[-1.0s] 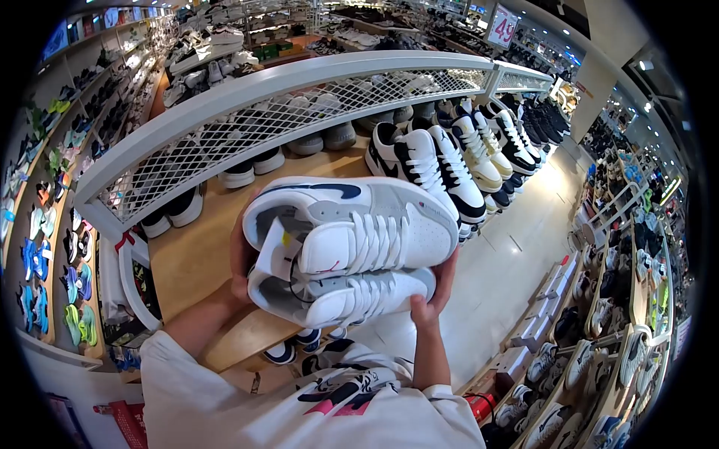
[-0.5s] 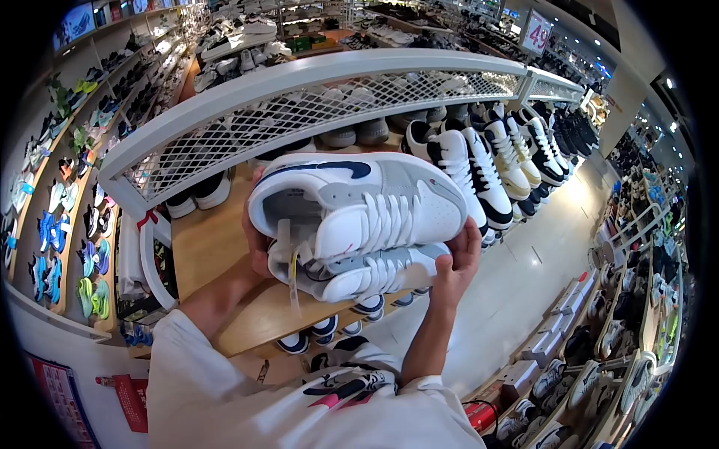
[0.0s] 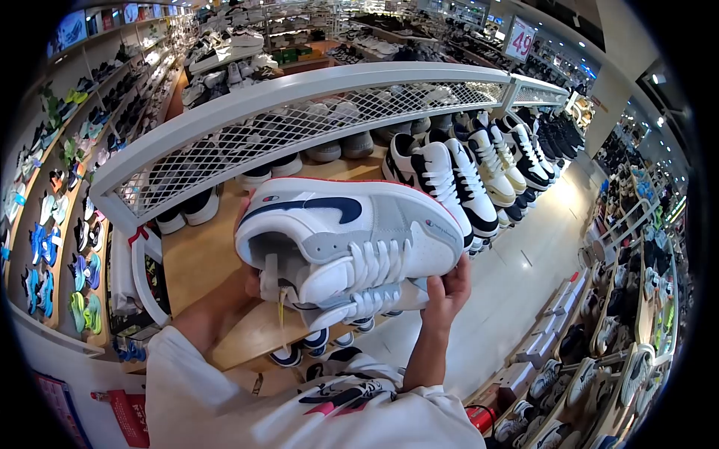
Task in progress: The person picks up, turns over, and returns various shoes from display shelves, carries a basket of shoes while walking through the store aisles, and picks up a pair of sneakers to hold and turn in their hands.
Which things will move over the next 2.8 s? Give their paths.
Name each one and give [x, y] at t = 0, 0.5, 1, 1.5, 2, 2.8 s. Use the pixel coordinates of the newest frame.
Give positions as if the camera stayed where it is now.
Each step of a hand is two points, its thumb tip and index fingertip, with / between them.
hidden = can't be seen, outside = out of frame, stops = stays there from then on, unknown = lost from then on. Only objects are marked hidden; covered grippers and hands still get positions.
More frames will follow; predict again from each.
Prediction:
pair of white and grey sneakers: [348, 249] [351, 247] [357, 258] [363, 261] [369, 261] [371, 290]
left hand: [271, 256]/[277, 214] [275, 228]/[282, 199] [268, 232]/[291, 202] [269, 218]/[310, 209] [271, 234]/[284, 212] [260, 255]/[279, 228]
right hand: [429, 275]/[454, 244] [431, 270]/[452, 244] [422, 297]/[454, 261] [417, 294]/[448, 267] [433, 282]/[457, 259] [462, 289]/[477, 267]

